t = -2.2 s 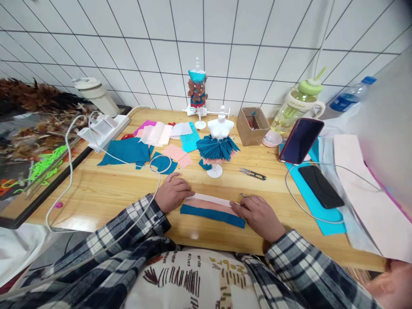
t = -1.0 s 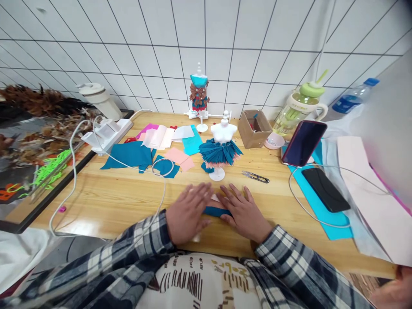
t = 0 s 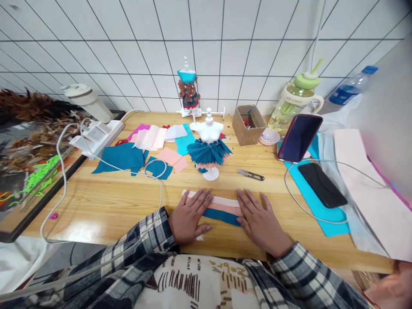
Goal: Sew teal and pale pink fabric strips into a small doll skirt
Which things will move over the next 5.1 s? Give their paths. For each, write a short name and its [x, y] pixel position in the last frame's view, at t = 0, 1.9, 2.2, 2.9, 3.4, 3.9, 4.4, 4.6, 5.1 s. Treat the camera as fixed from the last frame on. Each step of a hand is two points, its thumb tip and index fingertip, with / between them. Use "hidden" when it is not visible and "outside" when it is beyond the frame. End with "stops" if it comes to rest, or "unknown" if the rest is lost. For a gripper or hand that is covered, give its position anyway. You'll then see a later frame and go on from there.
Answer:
layered pink and teal fabric strips: [221, 209] [196, 216] [193, 213] [204, 146] [208, 144] [215, 146] [226, 149] [225, 150] [219, 144]
mini mannequin with teal and pink skirt: [209, 149] [209, 149] [209, 149] [209, 149] [205, 163] [208, 165] stops
right hand: [241, 216]/[236, 197] [208, 192]/[194, 202] [199, 236]/[193, 222] [218, 149]/[217, 132] [219, 146]/[218, 132] [225, 150]/[222, 129] [249, 141]/[245, 131] [248, 141]/[246, 138] [243, 120]/[240, 120]

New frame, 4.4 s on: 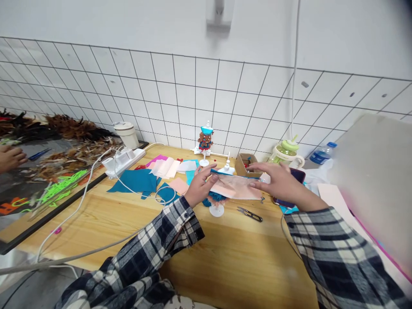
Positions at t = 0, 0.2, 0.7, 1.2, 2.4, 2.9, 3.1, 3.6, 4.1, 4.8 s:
layered pink and teal fabric strips: [234, 186] [233, 186] [229, 181] [243, 220] [245, 241] [223, 230] [225, 215] [223, 208] stops
mini mannequin with teal and pink skirt: [218, 197] [218, 197] [220, 196] [227, 187] [209, 165] stops
thin white tape roll: [165, 195] [165, 195] [165, 195] [165, 195] [165, 195] [165, 195] [165, 195] [168, 192] [179, 194] [213, 213]
left hand: [218, 175]/[222, 174] [218, 175]/[222, 175] [218, 175]/[222, 173] [225, 185]/[225, 162] [215, 207]/[221, 202] [206, 256]/[212, 251] [213, 243]/[220, 234] [163, 202]/[165, 198] [180, 204]/[181, 202] [211, 230]/[217, 223]
right hand: [252, 182]/[249, 174] [251, 182]/[249, 180] [248, 166]/[246, 165] [276, 227]/[269, 222] [239, 254]/[231, 246] [230, 243]/[218, 236] [230, 228]/[224, 223] [240, 220]/[233, 218] [237, 220]/[230, 216] [220, 224]/[219, 218]

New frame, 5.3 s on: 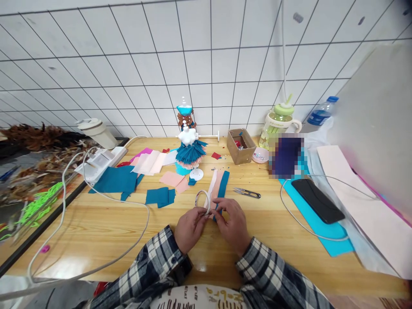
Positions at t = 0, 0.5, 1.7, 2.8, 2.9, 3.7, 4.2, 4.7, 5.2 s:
thin white tape roll: [203, 202] [201, 205] [176, 198] stops
left hand: [206, 215]/[208, 213] [202, 215]/[205, 216] [205, 223]/[207, 224] [200, 219]/[209, 216] [201, 221]/[209, 218] [203, 221]/[205, 222] stops
right hand: [214, 211]/[215, 207] [210, 215]/[208, 215] [214, 218]/[213, 219] [210, 219]/[205, 215] [209, 219]/[205, 216] [209, 218]/[207, 220] [209, 220]/[205, 219] [210, 221]/[208, 224] [209, 222]/[205, 221]

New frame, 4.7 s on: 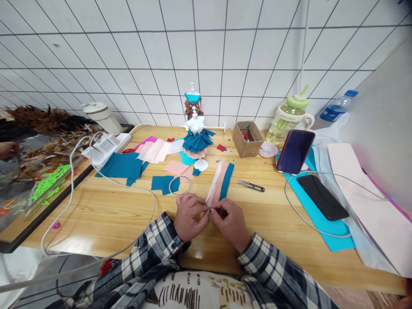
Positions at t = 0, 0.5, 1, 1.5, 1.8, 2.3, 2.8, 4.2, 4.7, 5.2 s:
layered pink and teal fabric strips: [220, 186] [219, 186] [217, 188] [216, 187] [216, 186] [217, 185] [217, 184] [212, 183] stops
left hand: [208, 210]/[210, 211] [208, 210]/[209, 213] [208, 213]/[210, 213] [209, 214]/[209, 217] [208, 212]/[208, 214] [209, 212]/[209, 216] [208, 212]/[210, 213] [206, 224]/[215, 225] [204, 218]/[210, 219] [195, 207]/[199, 215]
right hand: [213, 210]/[211, 212] [212, 211]/[208, 209] [212, 214]/[210, 211] [214, 214]/[213, 215] [213, 215]/[211, 213] [215, 214]/[213, 215] [215, 213]/[213, 209] [232, 191]/[230, 193] [255, 131]/[252, 130] [220, 173]/[215, 173]

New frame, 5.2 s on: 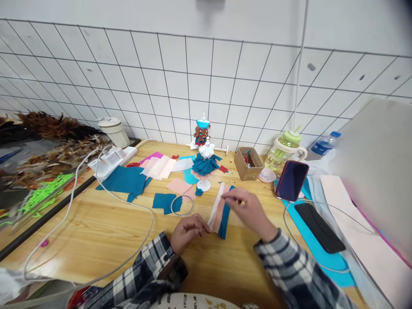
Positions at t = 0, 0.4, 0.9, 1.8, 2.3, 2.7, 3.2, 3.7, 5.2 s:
layered pink and teal fabric strips: [220, 211] [220, 211] [224, 206] [224, 206] [224, 207] [228, 207] [231, 207] stops
left hand: [203, 231]/[204, 239] [202, 234]/[202, 241] [213, 236]/[213, 236] [206, 227]/[205, 227] [208, 228]/[207, 227] [210, 233]/[213, 229] [210, 232]/[212, 230] [209, 232]/[211, 224] [210, 232]/[211, 232]
right hand: [227, 197]/[222, 196] [206, 233]/[205, 229] [216, 231]/[215, 233] [214, 230]/[210, 229] [214, 232]/[212, 233] [216, 236]/[212, 233] [219, 239]/[214, 232] [220, 238]/[216, 231] [220, 241]/[213, 230]

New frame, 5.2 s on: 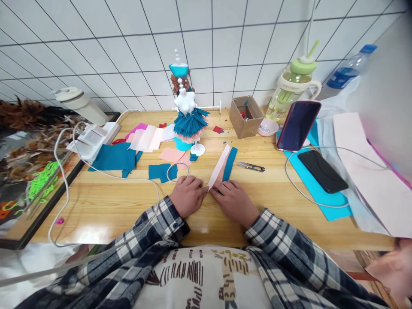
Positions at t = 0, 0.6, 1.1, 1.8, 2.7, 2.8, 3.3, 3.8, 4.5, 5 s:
thin white tape roll: [178, 172] [178, 172] [178, 172] [178, 172] [178, 172] [178, 172] [178, 170] [207, 183] [203, 181] [198, 182]
left hand: [206, 193]/[208, 192] [207, 194]/[208, 193] [202, 193]/[214, 181] [210, 183]/[216, 173] [216, 196]/[218, 173] [216, 198]/[216, 170] [175, 178]/[176, 179] [203, 200]/[206, 195] [206, 198]/[214, 190] [206, 195]/[211, 189]
right hand: [217, 198]/[209, 191] [218, 196]/[212, 194] [223, 190]/[218, 184] [225, 187]/[219, 183] [230, 191]/[224, 193] [231, 191]/[224, 190] [235, 187]/[226, 179] [215, 192]/[214, 178] [213, 192]/[215, 185] [212, 192]/[211, 190]

